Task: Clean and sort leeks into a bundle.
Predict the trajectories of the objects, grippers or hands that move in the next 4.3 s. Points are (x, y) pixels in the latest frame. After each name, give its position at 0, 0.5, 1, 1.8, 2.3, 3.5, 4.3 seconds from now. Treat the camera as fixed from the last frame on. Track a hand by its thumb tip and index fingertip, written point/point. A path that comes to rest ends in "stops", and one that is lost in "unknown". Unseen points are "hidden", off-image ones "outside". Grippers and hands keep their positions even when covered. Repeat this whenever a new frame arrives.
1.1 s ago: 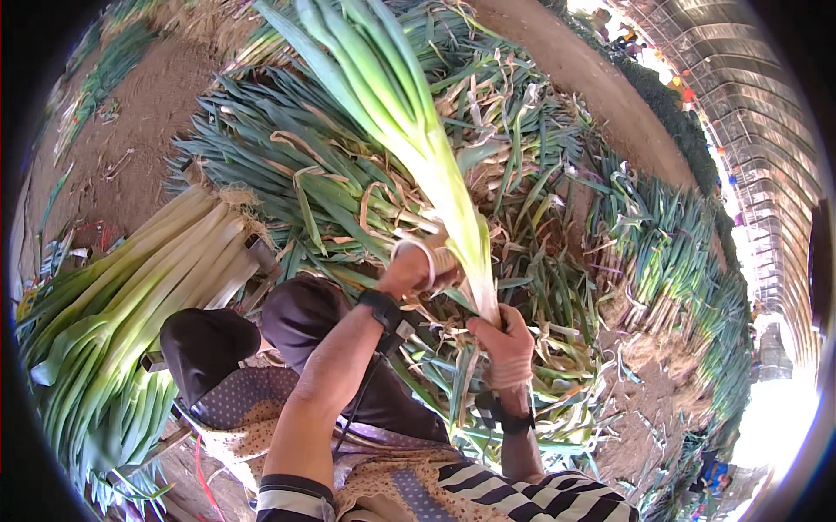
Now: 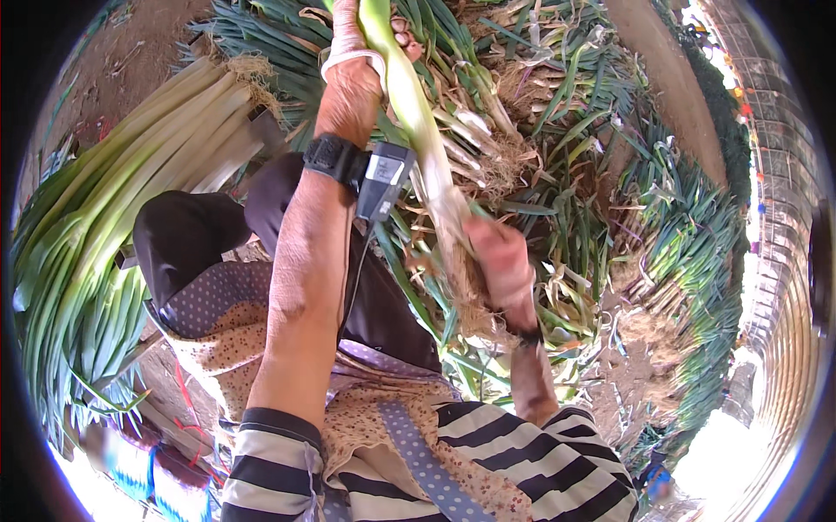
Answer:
long leek with green leaves: (405, 91) (399, 78) (412, 57) (418, 25) (427, 59) (405, 96) (408, 103)
pale outer leek leaf: (460, 228) (533, 352) hidden hidden hidden hidden hidden
left hand: outside/(388, 16) outside/(354, 12) (349, 1)/(375, 12) (447, 27)/(448, 30) (433, 17)/(421, 26) outside outside
right hand: (469, 226)/(462, 225) (542, 385)/(548, 381) (507, 200)/(543, 184) (461, 134)/(490, 91) (468, 260)/(481, 240) (464, 238)/(483, 202) (462, 223)/(484, 191)

